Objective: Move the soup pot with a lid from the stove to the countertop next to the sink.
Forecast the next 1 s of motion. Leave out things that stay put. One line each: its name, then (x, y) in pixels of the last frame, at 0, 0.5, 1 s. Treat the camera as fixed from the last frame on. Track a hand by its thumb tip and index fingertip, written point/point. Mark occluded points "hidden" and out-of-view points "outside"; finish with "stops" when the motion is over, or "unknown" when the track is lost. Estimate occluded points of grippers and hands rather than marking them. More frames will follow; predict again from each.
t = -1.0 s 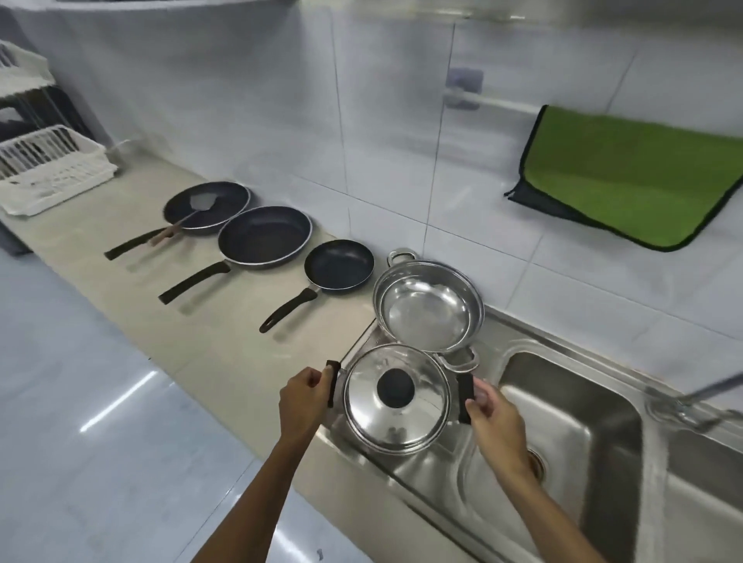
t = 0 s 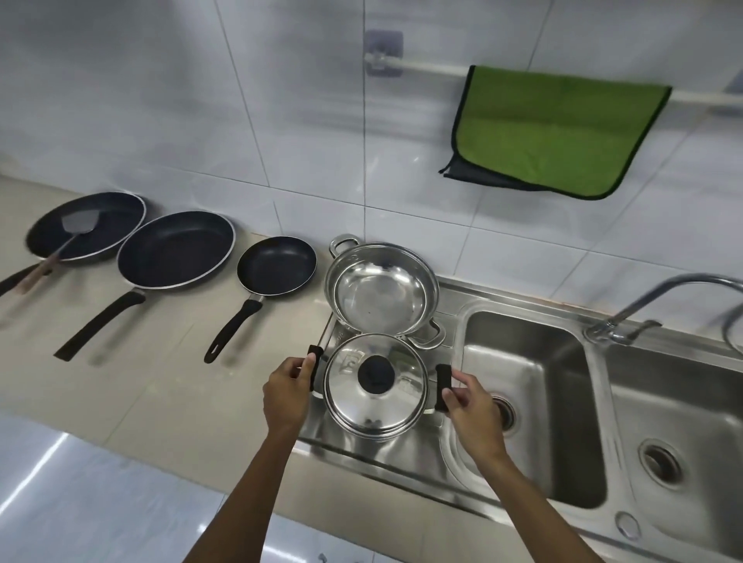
left hand: (308, 355)/(310, 368) (309, 355)/(305, 364) (345, 398)/(309, 380)
right hand: (445, 393)/(449, 373) (445, 394)/(450, 376) (449, 416)/(453, 387)

